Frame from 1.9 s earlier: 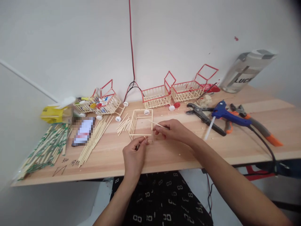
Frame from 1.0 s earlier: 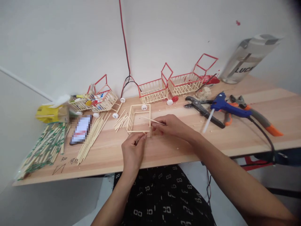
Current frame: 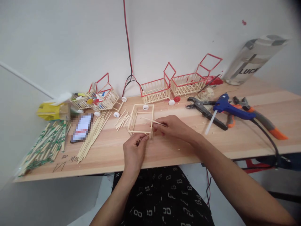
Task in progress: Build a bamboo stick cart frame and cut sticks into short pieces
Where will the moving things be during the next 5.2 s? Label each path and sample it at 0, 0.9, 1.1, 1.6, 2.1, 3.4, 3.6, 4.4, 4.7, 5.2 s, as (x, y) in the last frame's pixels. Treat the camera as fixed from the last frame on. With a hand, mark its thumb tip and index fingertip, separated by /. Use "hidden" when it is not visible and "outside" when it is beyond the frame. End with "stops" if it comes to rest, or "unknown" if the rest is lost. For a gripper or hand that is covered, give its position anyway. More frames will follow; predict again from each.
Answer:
long bamboo stick: (155, 122) (162, 119) (162, 117) (168, 107) (174, 109) (178, 116) stops
short bamboo stick: (142, 138) (141, 135) (136, 140) (117, 137) (112, 131) (137, 136) (139, 135) (117, 138) (142, 154) (168, 139)
left hand: (147, 137)/(149, 137) (144, 137)/(144, 140) (135, 138)/(139, 144) (117, 138)/(119, 140) (112, 135)/(114, 140) (137, 138)/(138, 142) (138, 138)/(138, 143) (122, 139)/(122, 138) (142, 151)/(141, 152) (130, 143)/(133, 144)
right hand: (155, 125)/(155, 132) (155, 122)/(156, 128) (156, 120)/(156, 126) (163, 109)/(163, 115) (172, 111)/(171, 110) (162, 132)/(163, 135) (161, 133)/(163, 138) (168, 136)/(168, 135) (146, 155)/(140, 153) (167, 137)/(165, 140)

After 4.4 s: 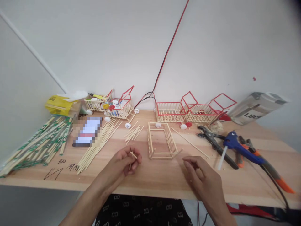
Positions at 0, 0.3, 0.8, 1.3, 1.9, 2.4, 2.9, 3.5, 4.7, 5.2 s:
short bamboo stick: (134, 155) (160, 180) (189, 169) (190, 157) (197, 137) (182, 123) (178, 120) (176, 119) stops
blue hot glue gun: (238, 146) (238, 146) (238, 146) (238, 146) (238, 146) (238, 146) (237, 143) (274, 151) (263, 156) (275, 152)
left hand: (140, 157)/(139, 156) (162, 177)/(158, 177) (148, 164)/(149, 165) (138, 137)/(141, 137) (196, 147)/(197, 138) (180, 126)/(179, 127) (176, 122)/(174, 123) (176, 121)/(173, 120) (173, 122)/(171, 121) (173, 122)/(170, 122)
right hand: (186, 163)/(184, 162) (165, 183)/(158, 178) (189, 167)/(184, 169) (191, 155)/(184, 150) (197, 140)/(195, 141) (227, 146)/(227, 151) (247, 150)/(248, 151) (280, 162)/(283, 161) (271, 167)/(272, 164) (281, 164)/(283, 163)

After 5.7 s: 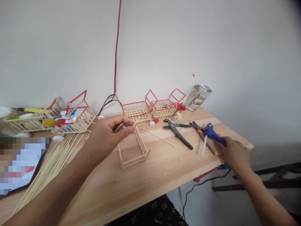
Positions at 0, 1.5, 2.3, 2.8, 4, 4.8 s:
short bamboo stick: (135, 125) (132, 123) (140, 130) (141, 133) (144, 137) (150, 140)
black cutting pliers: (176, 131) (174, 126) hidden (120, 156) (137, 155) (145, 157)
left hand: (134, 128)/(133, 127) (130, 127)/(131, 126) (141, 134)/(141, 135) (142, 136)/(142, 137) (144, 141)/(147, 145) (147, 143)/(149, 150)
right hand: (216, 141)/(219, 141) (183, 132)/(181, 124) (162, 151)/(155, 150) (160, 154)/(162, 156) (159, 157)/(168, 161) (162, 160)/(167, 168)

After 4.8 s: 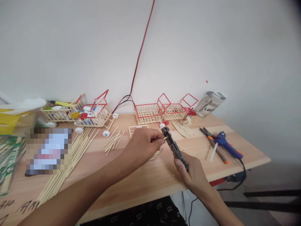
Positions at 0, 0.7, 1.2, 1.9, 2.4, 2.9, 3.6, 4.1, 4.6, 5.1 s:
bamboo stick cart frame: (142, 139) (142, 139) (142, 139) (142, 139) (142, 139) (145, 145) (139, 135) (135, 132) (139, 131) (139, 131)
short bamboo stick: (165, 138) (165, 137) (163, 134) (162, 133) (129, 164) (135, 153) (120, 132) (121, 122) (122, 118) (140, 121)
black cutting pliers: (173, 146) (173, 146) (171, 142) (180, 128) (174, 140) (171, 145) (175, 119) (169, 120) (173, 118) (172, 117)
left hand: (162, 140)/(164, 147) (163, 139)/(164, 147) (161, 136)/(165, 141) (163, 135)/(161, 138) (130, 166)/(129, 168) (137, 160)/(137, 162) (125, 131)/(121, 133) (128, 120)/(122, 123) (126, 117)/(121, 120) (145, 118)/(140, 123)
right hand: (175, 159)/(178, 167) (172, 156)/(174, 162) (171, 152)/(173, 158) (179, 136)/(172, 145) (167, 153)/(164, 151) (164, 158)/(161, 154) (172, 125)/(164, 126) (165, 126)/(158, 126) (166, 124)/(163, 126) (164, 119)/(164, 121)

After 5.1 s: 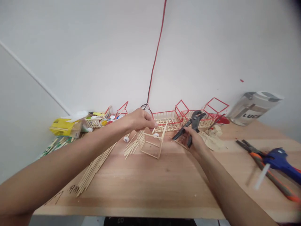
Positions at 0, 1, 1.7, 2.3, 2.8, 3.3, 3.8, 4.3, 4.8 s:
short bamboo stick: (154, 129) (159, 132) (159, 133) (157, 130) (180, 148) (187, 156) hidden hidden hidden
black cutting pliers: (192, 125) (192, 125) (192, 123) (192, 124) (202, 123) (207, 136) (200, 149) (197, 148) (201, 145)
left hand: (159, 127)/(155, 131) (164, 131)/(158, 133) (166, 131)/(158, 135) (163, 129)/(157, 132) (187, 144)/(183, 150) (189, 151)/(188, 156) (179, 157)/(176, 145) (187, 164)/(183, 142) (185, 162)/(181, 143)
right hand: (183, 128)/(183, 129) (181, 129)/(179, 131) (181, 128)/(180, 130) (181, 129)/(178, 131) (186, 136)/(180, 137) (189, 148)/(186, 150) (185, 162)/(186, 167) (184, 162)/(184, 165) (187, 157)/(187, 160)

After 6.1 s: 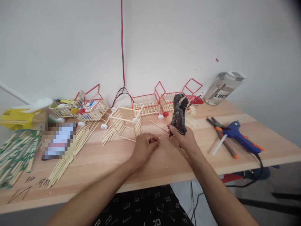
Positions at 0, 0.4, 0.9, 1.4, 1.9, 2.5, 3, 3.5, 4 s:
short bamboo stick: hidden hidden (162, 145) (160, 140) hidden hidden (159, 147) (152, 148) (148, 147)
black cutting pliers: (179, 114) (177, 117) (167, 123) (164, 123) (174, 118) (159, 132) (167, 124) (161, 125) (158, 127)
left hand: (159, 143)/(160, 143) (159, 142)/(161, 142) (166, 147)/(165, 148) (161, 145)/(162, 147) (159, 146)/(161, 147) (160, 149)/(163, 150) (156, 159)/(159, 149) (150, 156)/(152, 159) (151, 150)/(151, 156)
right hand: (169, 125)/(169, 128) (169, 128)/(167, 128) (162, 139)/(163, 141) (161, 138)/(162, 138) (166, 131)/(166, 134) (161, 144)/(163, 145) (159, 139)/(164, 146) (151, 141)/(154, 145) (148, 142)/(155, 148)

